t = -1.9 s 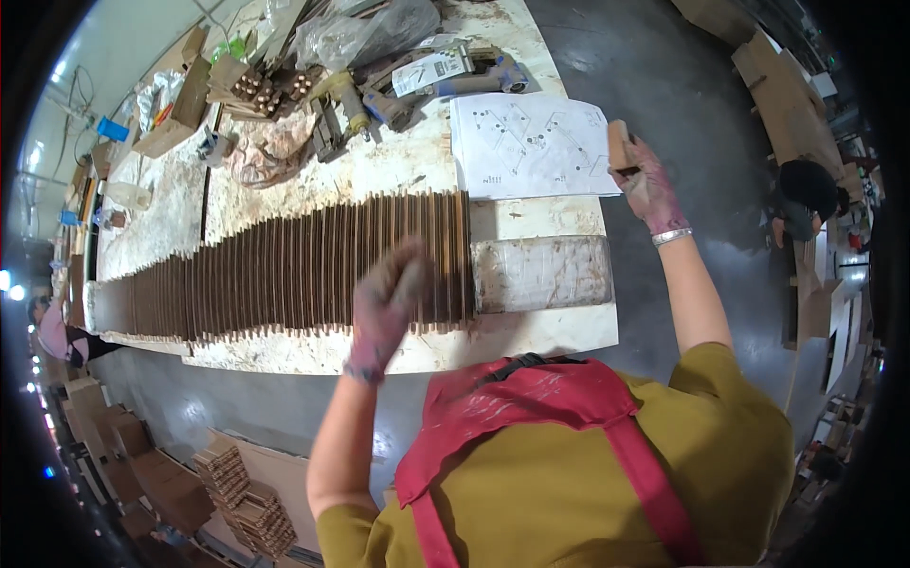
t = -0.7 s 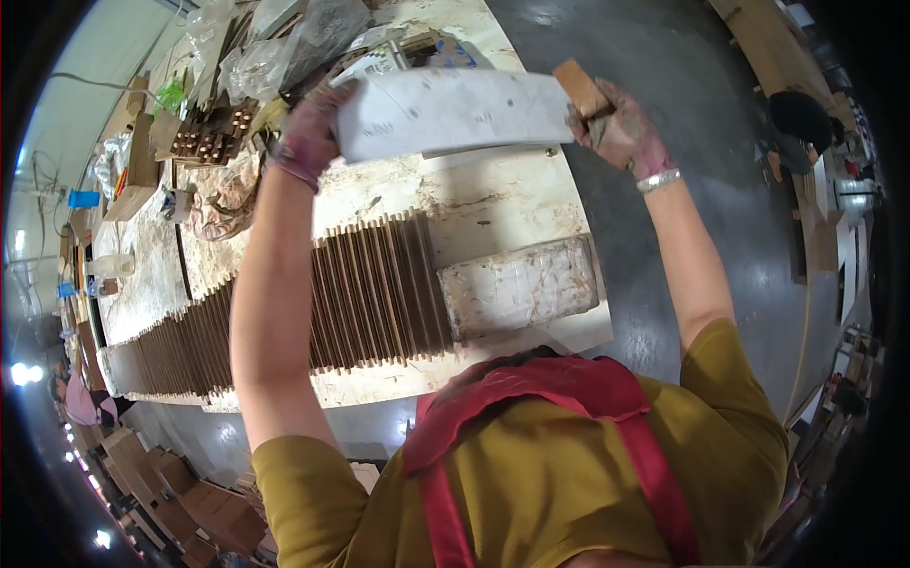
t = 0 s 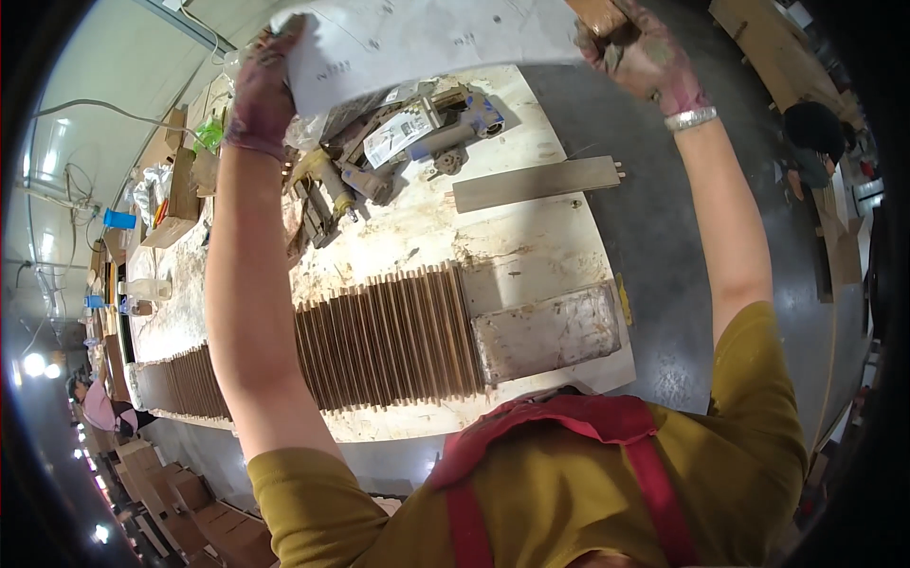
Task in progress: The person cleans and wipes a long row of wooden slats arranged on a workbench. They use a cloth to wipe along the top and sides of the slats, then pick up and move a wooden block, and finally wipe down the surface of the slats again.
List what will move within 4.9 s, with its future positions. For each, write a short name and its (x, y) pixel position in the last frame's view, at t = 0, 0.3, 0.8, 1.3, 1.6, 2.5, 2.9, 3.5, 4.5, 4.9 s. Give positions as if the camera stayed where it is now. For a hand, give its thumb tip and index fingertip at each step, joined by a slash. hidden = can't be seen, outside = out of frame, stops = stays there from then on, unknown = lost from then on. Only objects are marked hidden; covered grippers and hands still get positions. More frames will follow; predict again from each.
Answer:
stack of white printed diagram sheets: (434, 35) (388, 64) (394, 126) stops
small sanding sponge block: (597, 14) (580, 66) (640, 168) (642, 162) (656, 144) (639, 254) (661, 263) (634, 242) (546, 281) (443, 272)
flat grey wooden slat with dowels: (537, 183) (537, 183) (537, 183) (541, 181) (443, 113) hidden hidden hidden hidden hidden
left hand: (296, 34)/(309, 19) (307, 91)/(315, 83) (308, 138)/(289, 128) (504, 205)/(497, 172) (427, 177)/(404, 150) (379, 194)/(383, 176) (567, 209)/(583, 197) (401, 223)/(398, 226) (225, 253)/(230, 239) (446, 428)/(459, 420)
right hand: outside/(583, 5) (604, 57)/(585, 58) (655, 164)/(642, 161) (660, 163)/(644, 159) (675, 144)/(647, 135) (669, 265)/(643, 251) (668, 280)/(655, 264) (662, 248)/(639, 235) (570, 282)/(546, 267) (448, 290)/(438, 254)

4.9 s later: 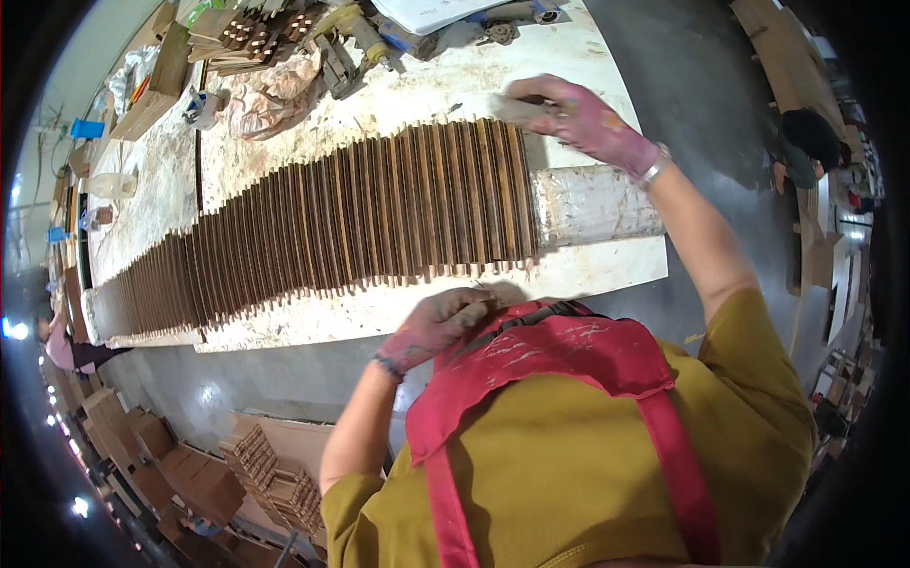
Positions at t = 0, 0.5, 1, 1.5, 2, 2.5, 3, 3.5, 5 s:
small sanding sponge block: (518, 109) (524, 190) (493, 118) (522, 116) (532, 259) (448, 139) (418, 127) (454, 219) (376, 168)
left hand: (482, 306)/(491, 301) (533, 283)/(542, 266) (529, 277)/(539, 265) (530, 277)/(540, 264) (531, 279)/(540, 267) (530, 285)/(545, 268) (514, 283)/(522, 275) (499, 278)/(507, 275) (415, 300)/(428, 287)
right hand: (526, 124)/(511, 94) (531, 182)/(506, 172) (514, 131)/(490, 118) (535, 131)/(510, 102) (548, 249)/(518, 245) (461, 154)/(444, 135) (423, 144)/(415, 124) (470, 220)/(446, 208) (385, 182)/(367, 166)

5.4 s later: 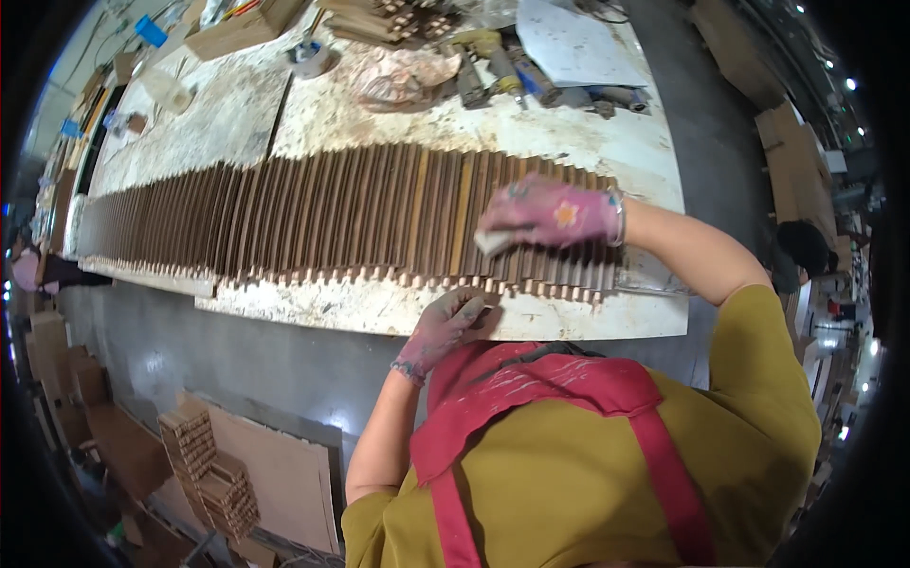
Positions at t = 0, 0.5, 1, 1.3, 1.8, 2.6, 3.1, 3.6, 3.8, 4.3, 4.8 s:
small sanding sponge block: (496, 240) (443, 197) (403, 239) (413, 280) (417, 269) (468, 228) (368, 128) (357, 217) (330, 230) (295, 177) (272, 150)
left hand: (481, 301)/(489, 297) (446, 299)/(458, 298) (435, 292)/(450, 294) (433, 291)/(452, 298) (389, 298)/(404, 294) (393, 292)/(399, 288) (346, 294)/(355, 285) (342, 293)/(351, 292) (341, 292)/(352, 290) (326, 298)/(339, 294) (282, 302)/(291, 293)
right hand: (497, 228)/(471, 217) (440, 196)/(426, 184) (413, 231)/(384, 231) (429, 260)/(389, 263) (432, 264)/(403, 253) (487, 240)/(470, 218) (365, 141)/(365, 128) (366, 210)/(364, 211) (333, 223)/(329, 217) (301, 186)/(296, 178) (271, 166)/(276, 149)

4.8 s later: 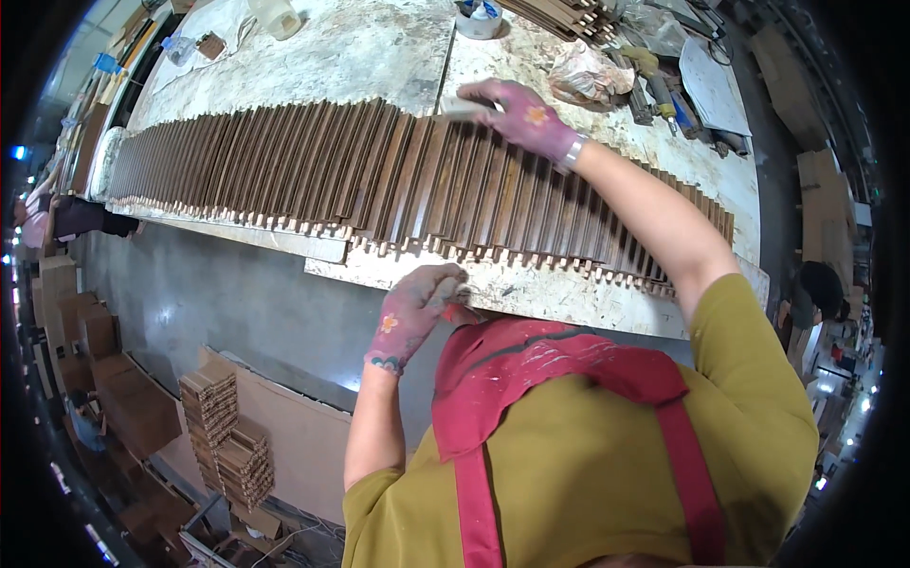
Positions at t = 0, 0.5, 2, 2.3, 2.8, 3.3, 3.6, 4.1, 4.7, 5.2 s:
small sanding sponge block: (462, 108) (422, 102) (381, 172) (376, 95) (342, 107) (310, 203) (331, 115) (293, 132) (282, 223) (266, 213)
left hand: (455, 281)/(458, 272) (428, 273)/(432, 265) (377, 261)/(386, 263) (379, 259)/(392, 260) (357, 265)/(371, 255) (350, 262)/(360, 254) (320, 258)/(329, 251) (309, 244)/(317, 240) (290, 246)/(300, 238) (286, 247)/(303, 245)
right hand: (466, 127)/(461, 109) (420, 127)/(420, 106) (390, 175)/(380, 158) (371, 110)/(374, 94) (347, 122)/(345, 106) (331, 207)/(317, 189) (341, 124)/(329, 109) (301, 138)/(297, 129) (286, 211)/(281, 199) (271, 198)/(268, 186)

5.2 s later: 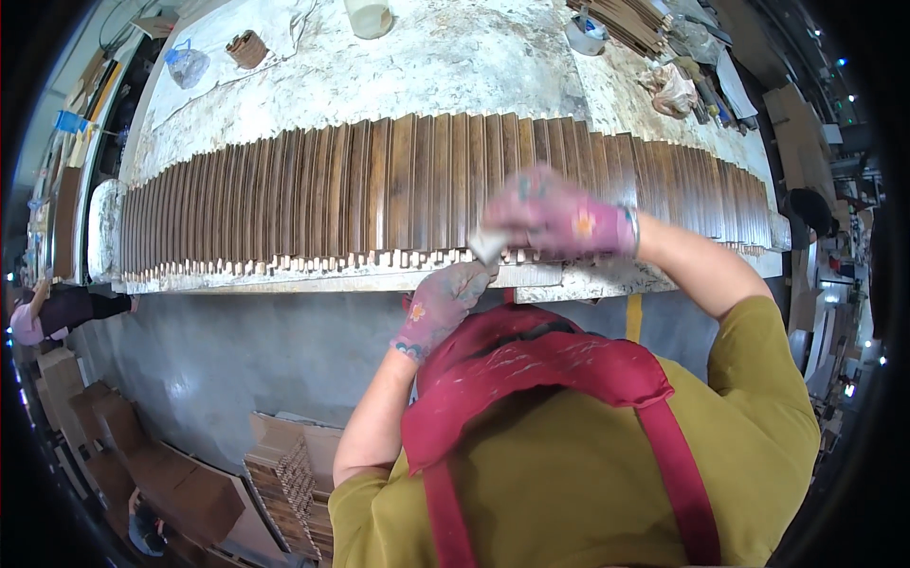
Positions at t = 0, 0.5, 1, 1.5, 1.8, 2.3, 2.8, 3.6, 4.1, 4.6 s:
small sanding sponge block: (489, 243) (445, 132) (407, 172) (352, 108) (375, 246) (322, 185) (334, 250) (288, 249) (295, 242) (300, 208)
left hand: (486, 279)/(489, 273) (483, 278)/(485, 268) (443, 286)/(446, 279) (387, 279)/(393, 269) (383, 274)/(389, 266) (377, 278)/(381, 266) (342, 278)/(350, 270) (308, 279)/(325, 271) (315, 285)/(330, 275) (315, 285)/(328, 274)
right hand: (497, 225)/(481, 210) (460, 140)/(445, 121) (427, 189)/(413, 177) (362, 121)/(354, 103) (384, 231)/(366, 217) (335, 183)/(318, 168) (351, 244)/(330, 229) (301, 241)/(285, 225) (307, 234)/(291, 216) (312, 194)/(295, 181)

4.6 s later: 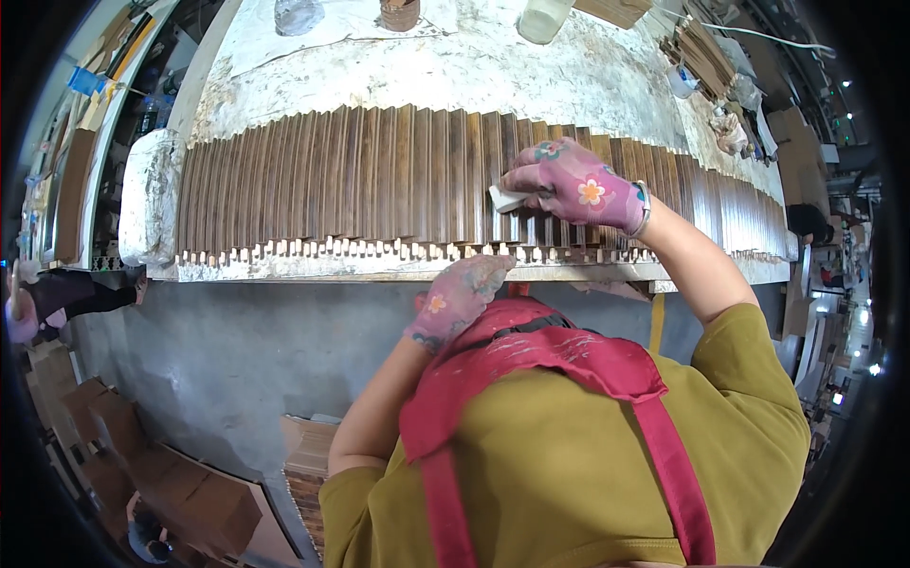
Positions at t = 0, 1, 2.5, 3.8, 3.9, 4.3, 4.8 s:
small sanding sponge block: (509, 196) (452, 206) (312, 174) (253, 253) (223, 203) (196, 190) (187, 154)
left hand: (501, 276)/(507, 266) (466, 273)/(468, 261) (383, 261)/(389, 252) (279, 272)/(283, 261) (271, 270)/(276, 258) (265, 267)/(272, 258) (255, 276)/(267, 261)
right hand: (528, 184)/(508, 167) (471, 210)/(449, 192) (335, 180)/(315, 165) (270, 231)/(242, 228) (241, 197)/(221, 190) (212, 189)/(199, 181) (202, 168)/(191, 161)

